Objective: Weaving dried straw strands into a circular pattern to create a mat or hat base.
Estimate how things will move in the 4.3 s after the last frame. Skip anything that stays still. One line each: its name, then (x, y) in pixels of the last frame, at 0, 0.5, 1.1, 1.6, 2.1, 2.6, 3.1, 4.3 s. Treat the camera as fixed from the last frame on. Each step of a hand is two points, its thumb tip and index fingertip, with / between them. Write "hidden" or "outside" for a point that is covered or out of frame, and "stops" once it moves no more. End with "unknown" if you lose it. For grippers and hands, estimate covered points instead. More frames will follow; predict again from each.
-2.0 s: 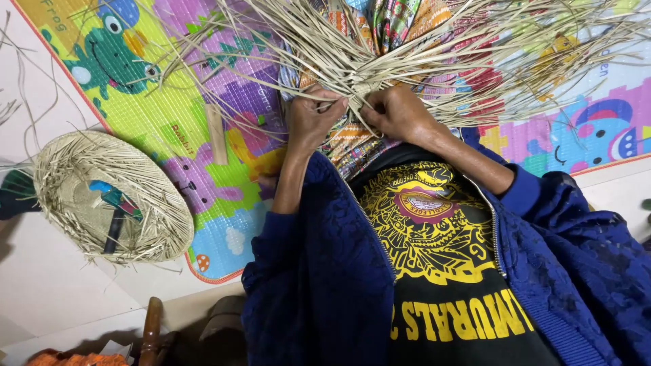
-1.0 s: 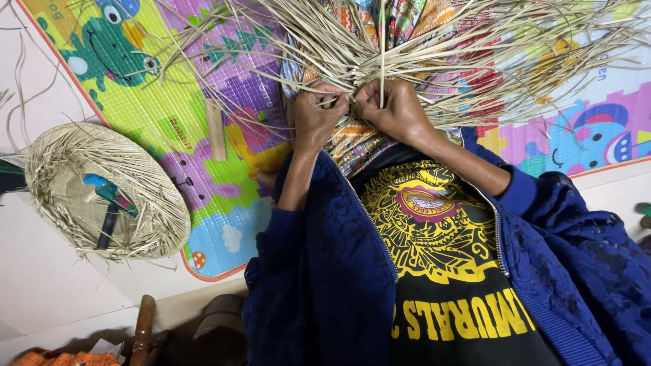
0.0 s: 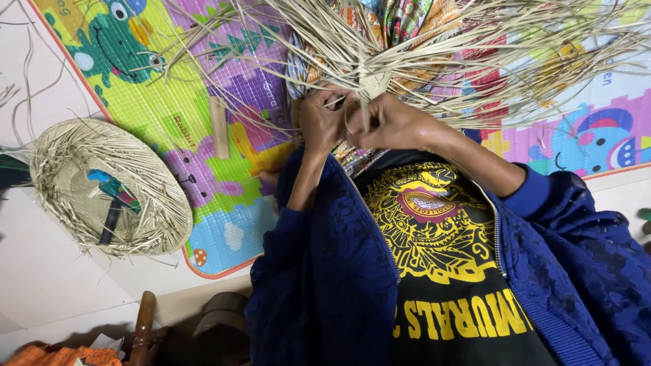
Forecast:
right hand: (355, 148)/(349, 144) (362, 86)/(359, 83) (355, 88)/(357, 72) (356, 91)/(363, 88) (365, 102)/(367, 101) (362, 110)/(364, 101) (376, 115)/(380, 104) (369, 109)/(371, 103)

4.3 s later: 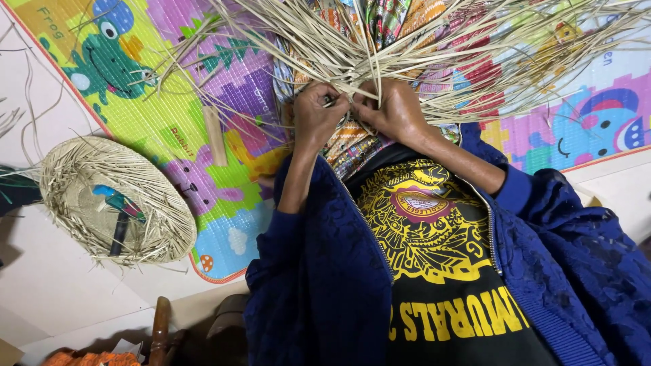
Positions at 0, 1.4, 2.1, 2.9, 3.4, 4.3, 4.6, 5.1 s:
right hand: (359, 107)/(361, 101) (357, 87)/(355, 83) (367, 108)/(366, 105) (368, 109)/(375, 99) (377, 105)/(376, 97) (363, 109)/(365, 104) (355, 100)/(360, 98) (353, 100)/(358, 105)

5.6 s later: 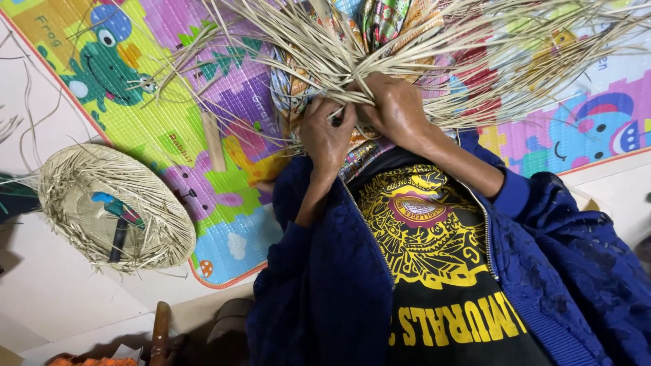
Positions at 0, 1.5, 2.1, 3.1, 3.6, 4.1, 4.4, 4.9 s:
straw weaving with long loose strands: (358, 79) (362, 87) (363, 83) (357, 84) (355, 83) (359, 79) (365, 67) (358, 61)
left hand: (351, 107)/(347, 117) (350, 102)/(348, 110) (348, 103)/(349, 108) (353, 107)/(349, 110) (358, 99)/(352, 105) (345, 95)/(342, 101) (355, 83)/(348, 88) (357, 78)/(349, 79)
right hand: (364, 107)/(355, 89) (359, 123)/(365, 119) (366, 112)/(371, 123) (357, 101)/(356, 102) (379, 93)/(373, 92) unknown

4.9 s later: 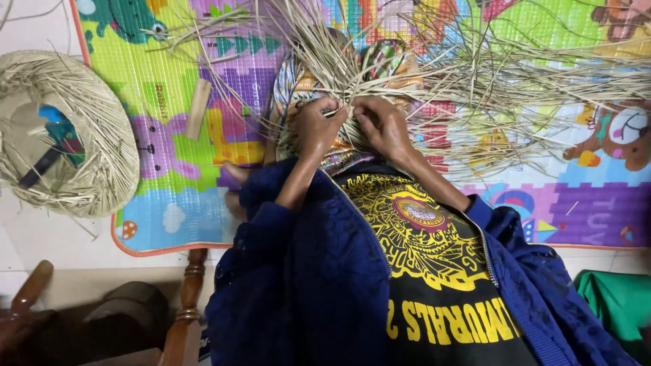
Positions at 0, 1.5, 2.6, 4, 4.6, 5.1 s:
straw weaving with long loose strands: (354, 98) (368, 107) (363, 110) (361, 104) (363, 113) (370, 126)
left hand: (349, 111)/(342, 111) (356, 112)/(352, 113) (355, 120)/(351, 125) (353, 120)/(344, 120) (346, 142)/(339, 116) (320, 68)/(319, 46)
right hand: (358, 118)/(353, 105) (439, 95)/(439, 101) (362, 123)/(365, 122) (362, 113)/(364, 117) (359, 139)/(363, 144) (370, 148)/(376, 152)

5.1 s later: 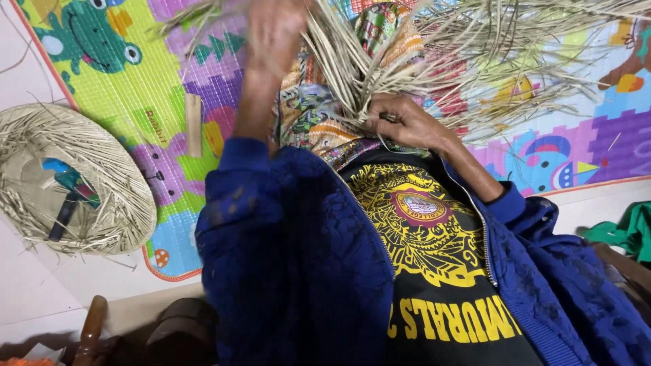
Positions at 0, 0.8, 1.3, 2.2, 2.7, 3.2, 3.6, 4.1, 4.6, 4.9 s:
straw weaving with long loose strands: (366, 96) (354, 80) (353, 82) (349, 83) stops
left hand: (301, 29)/(296, 0) (343, 93)/(339, 86) (338, 119)/(337, 112) (328, 97)/(327, 99) (325, 96)/(323, 99) (337, 97)/(335, 99) (336, 98)/(332, 105) (332, 97)/(332, 108) (331, 103)/(331, 110) (333, 105)/(336, 102)
right hand: (366, 126)/(374, 130) (344, 111)/(351, 109) (341, 111)/(353, 112) (337, 116)/(347, 113) (347, 109)/(353, 110) (344, 87)/(345, 88) (359, 75)/(353, 67) (346, 94)/(341, 92) (343, 101)/(339, 92) (343, 108)/(344, 106)

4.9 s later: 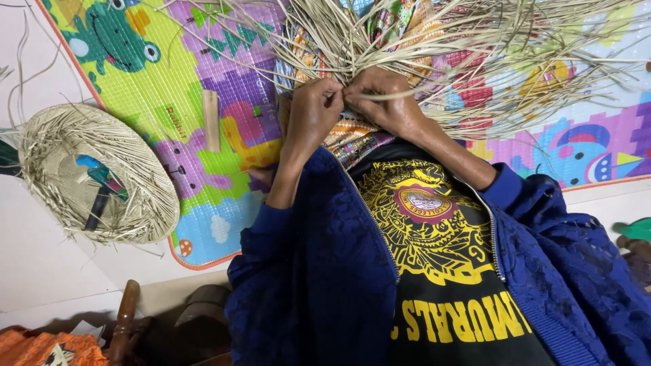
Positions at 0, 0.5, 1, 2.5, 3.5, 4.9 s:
straw weaving with long loose strands: (352, 71) (354, 72) (357, 71) (357, 67) (357, 66) (365, 71)
left hand: (340, 97)/(343, 93) (342, 93)/(343, 94) (340, 93)/(342, 95) (351, 95)/(345, 102) (344, 84)/(346, 83) (350, 85)/(350, 91)
right hand: (349, 99)/(350, 98) (352, 104)/(354, 101) (355, 108)/(358, 99) (351, 86)/(359, 97) (354, 101)/(354, 96) (365, 105)/(368, 104)

